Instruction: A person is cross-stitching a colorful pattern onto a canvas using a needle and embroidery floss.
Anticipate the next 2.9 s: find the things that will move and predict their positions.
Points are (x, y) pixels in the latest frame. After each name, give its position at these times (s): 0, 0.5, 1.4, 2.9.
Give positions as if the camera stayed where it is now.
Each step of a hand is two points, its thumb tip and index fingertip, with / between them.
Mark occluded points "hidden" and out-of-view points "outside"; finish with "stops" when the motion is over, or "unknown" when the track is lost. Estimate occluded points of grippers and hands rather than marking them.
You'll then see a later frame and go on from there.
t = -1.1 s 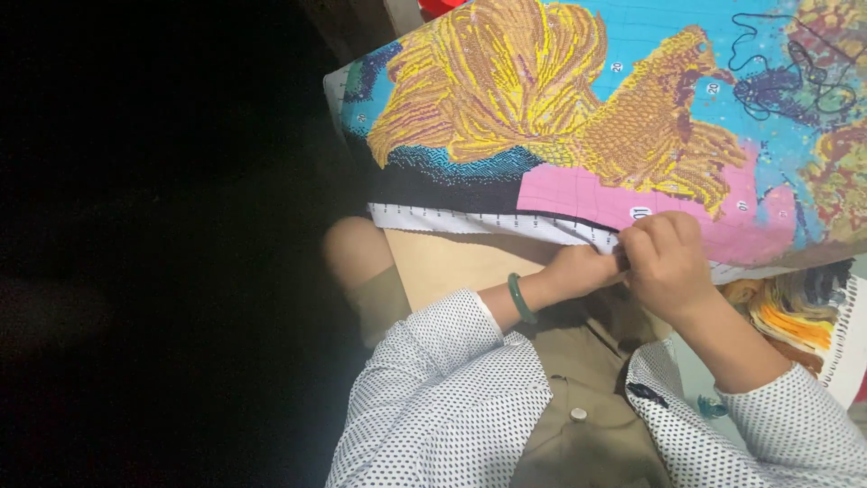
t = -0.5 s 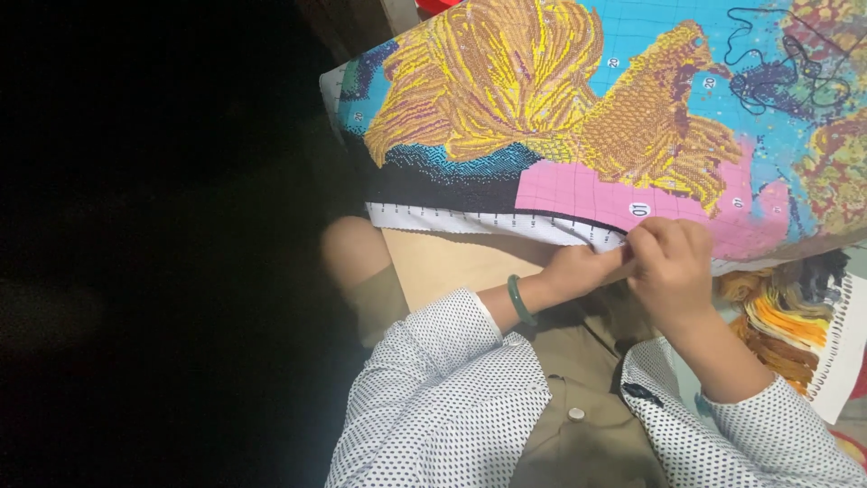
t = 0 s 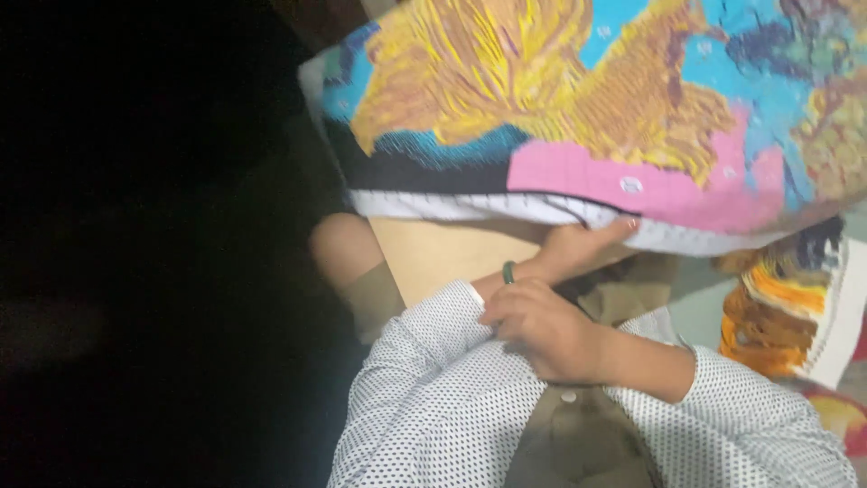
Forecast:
colorful cross-stitch canvas: (596, 99) (616, 105) stops
needle with dark embroidery floss: (484, 321) hidden hidden (629, 305)
left hand: (640, 232)/(623, 217) (588, 271)/(587, 270) (613, 206)/(608, 207) (638, 298)/(634, 301)
right hand: (508, 331)/(502, 336) (680, 261)/(690, 241) (631, 225)/(645, 188) (623, 307)/(618, 307)

